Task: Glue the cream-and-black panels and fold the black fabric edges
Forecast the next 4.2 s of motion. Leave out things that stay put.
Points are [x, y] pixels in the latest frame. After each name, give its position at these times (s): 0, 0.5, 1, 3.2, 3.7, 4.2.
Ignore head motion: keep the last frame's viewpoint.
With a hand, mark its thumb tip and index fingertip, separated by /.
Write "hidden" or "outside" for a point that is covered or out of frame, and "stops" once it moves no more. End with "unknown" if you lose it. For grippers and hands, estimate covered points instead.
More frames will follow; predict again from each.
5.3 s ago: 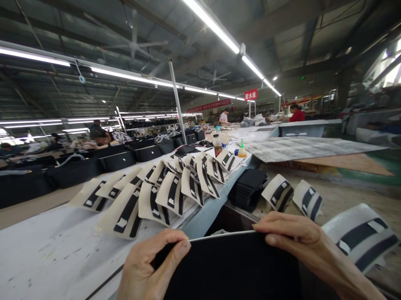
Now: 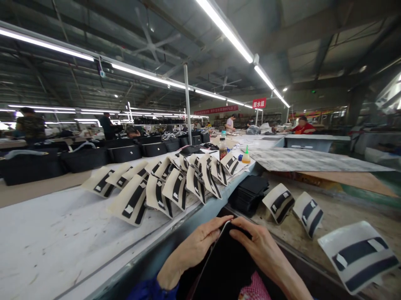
black fabric panel with cream backing: [226, 267] [221, 271] [230, 286] [244, 265] [244, 268] [233, 263]
left hand: [223, 233]/[234, 219] [223, 223]/[223, 228] [220, 227]/[222, 228] unknown
right hand: [230, 231]/[227, 234] [229, 242]/[233, 252] [278, 274]/[259, 278] [261, 236]/[269, 252] [258, 235]/[269, 253] [247, 228]/[254, 242]

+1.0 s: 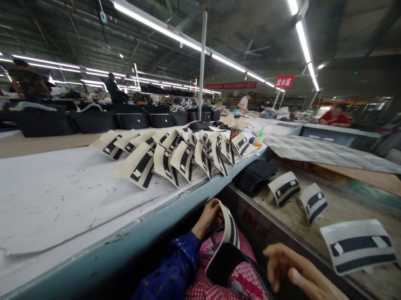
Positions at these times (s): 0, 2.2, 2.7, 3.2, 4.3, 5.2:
black fabric panel with cream backing: [227, 250] [264, 248] [262, 250] [246, 241] [242, 218] [271, 238]
right hand: [285, 255]/[260, 252] [286, 223]/[295, 241] [280, 221]/[294, 241] [264, 211]/[271, 225] [254, 225]/[243, 205] [284, 203]/[277, 206]

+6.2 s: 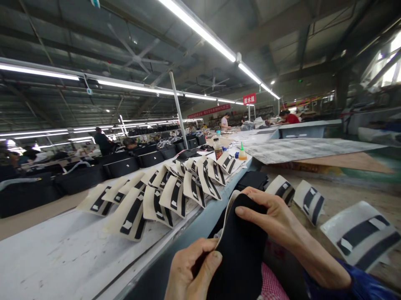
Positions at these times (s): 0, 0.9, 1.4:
black fabric panel with cream backing: [241, 248] [230, 254] [225, 250]
left hand: [220, 249]/[226, 263] [217, 239]/[222, 248] [213, 245]/[221, 231]
right hand: [235, 207]/[240, 216] [240, 216]/[245, 223] [242, 215]/[243, 219]

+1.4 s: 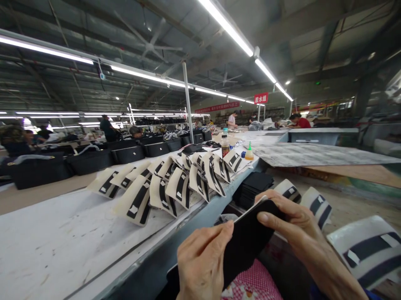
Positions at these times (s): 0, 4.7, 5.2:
black fabric panel with cream backing: [237, 246] [240, 272] [240, 281]
right hand: [257, 213]/[258, 218] [234, 254]/[248, 266] [237, 245]/[249, 273]

